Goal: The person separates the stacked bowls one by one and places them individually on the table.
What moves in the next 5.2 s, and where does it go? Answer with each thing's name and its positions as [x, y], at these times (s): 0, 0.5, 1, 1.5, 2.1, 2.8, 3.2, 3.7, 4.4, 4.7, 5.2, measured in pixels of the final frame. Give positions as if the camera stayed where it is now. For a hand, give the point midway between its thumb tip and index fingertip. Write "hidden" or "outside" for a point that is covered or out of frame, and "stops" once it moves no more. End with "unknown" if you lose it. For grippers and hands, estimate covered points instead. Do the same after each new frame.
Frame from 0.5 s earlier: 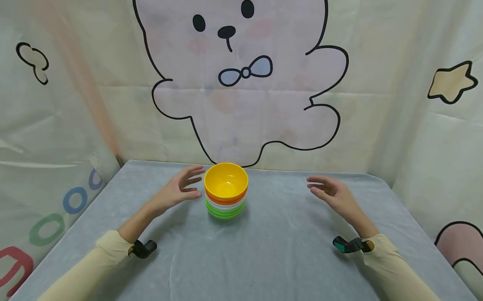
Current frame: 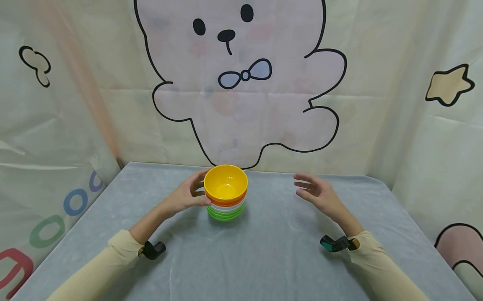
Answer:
yellow bowl: [226, 182] [226, 182] [226, 182] [226, 182] [226, 182] [226, 182] [226, 183] [226, 182] [232, 173] [241, 167] [260, 162]
right hand: [300, 185] [287, 181] [272, 180] [263, 180] [250, 183] [238, 182] [233, 181] [232, 181] [239, 172] [248, 166] [267, 162]

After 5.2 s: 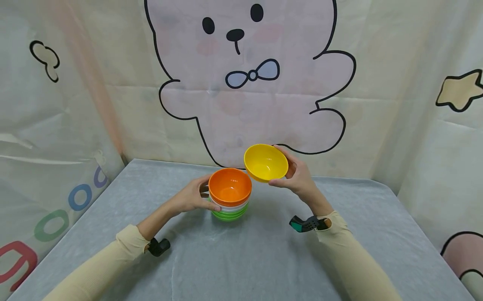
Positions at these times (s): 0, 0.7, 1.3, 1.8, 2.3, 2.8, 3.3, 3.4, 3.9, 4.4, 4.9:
yellow bowl: [266, 163] [274, 172] [271, 179] stops
right hand: [273, 163] [282, 172] [279, 178] [278, 177] [276, 177] [276, 179] [279, 180] [280, 180] [290, 180] [294, 181] [295, 183]

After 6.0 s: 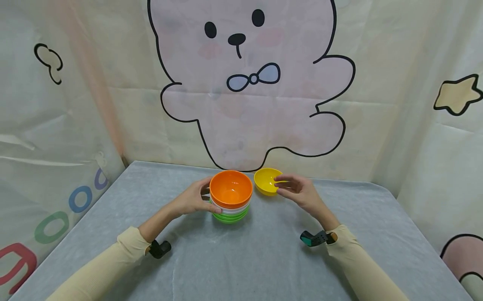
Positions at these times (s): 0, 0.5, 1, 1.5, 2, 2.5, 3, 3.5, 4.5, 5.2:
orange bowl: [231, 188] [231, 188] [231, 188] [231, 188] [231, 188] [231, 188] [231, 188] [232, 186] [248, 171] [266, 173]
right hand: [280, 187] [271, 185] [264, 185] [254, 185] [246, 186] [240, 187] [238, 188] [239, 186] [256, 171] [274, 173]

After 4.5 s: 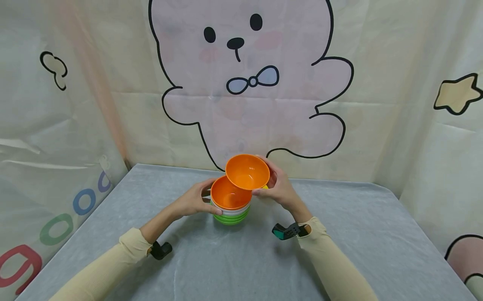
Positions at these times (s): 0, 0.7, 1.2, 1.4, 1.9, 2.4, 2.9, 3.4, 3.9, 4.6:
orange bowl: [248, 172] [266, 174] [271, 177] [274, 178] [284, 181] [293, 184] [306, 186] stops
right hand: [255, 173] [273, 174] [279, 177] [282, 178] [292, 181] [302, 185] [315, 186] stops

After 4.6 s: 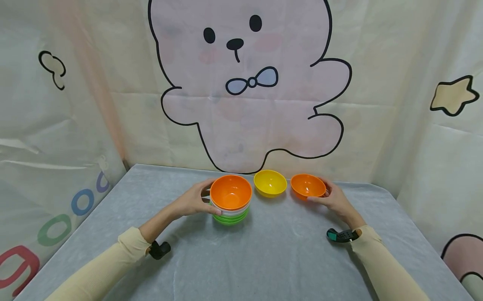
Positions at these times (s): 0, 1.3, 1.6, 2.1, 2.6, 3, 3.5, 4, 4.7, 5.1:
right hand: [316, 187] [332, 190] [332, 189] [332, 186] [322, 188] [308, 186] [292, 182] [275, 182] [259, 183] [252, 183]

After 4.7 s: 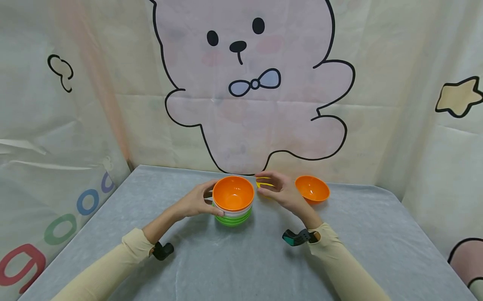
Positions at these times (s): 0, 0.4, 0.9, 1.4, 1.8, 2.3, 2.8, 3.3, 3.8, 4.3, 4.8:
orange bowl: [233, 193] [233, 193] [233, 193] [233, 193] [233, 195] [234, 193] [236, 191] [245, 184] [256, 181] [265, 182] [274, 185]
right hand: [261, 185] [255, 184] [246, 189] [242, 192] [241, 194] [241, 192] [244, 189] [252, 184] [263, 181] [272, 181] [282, 185]

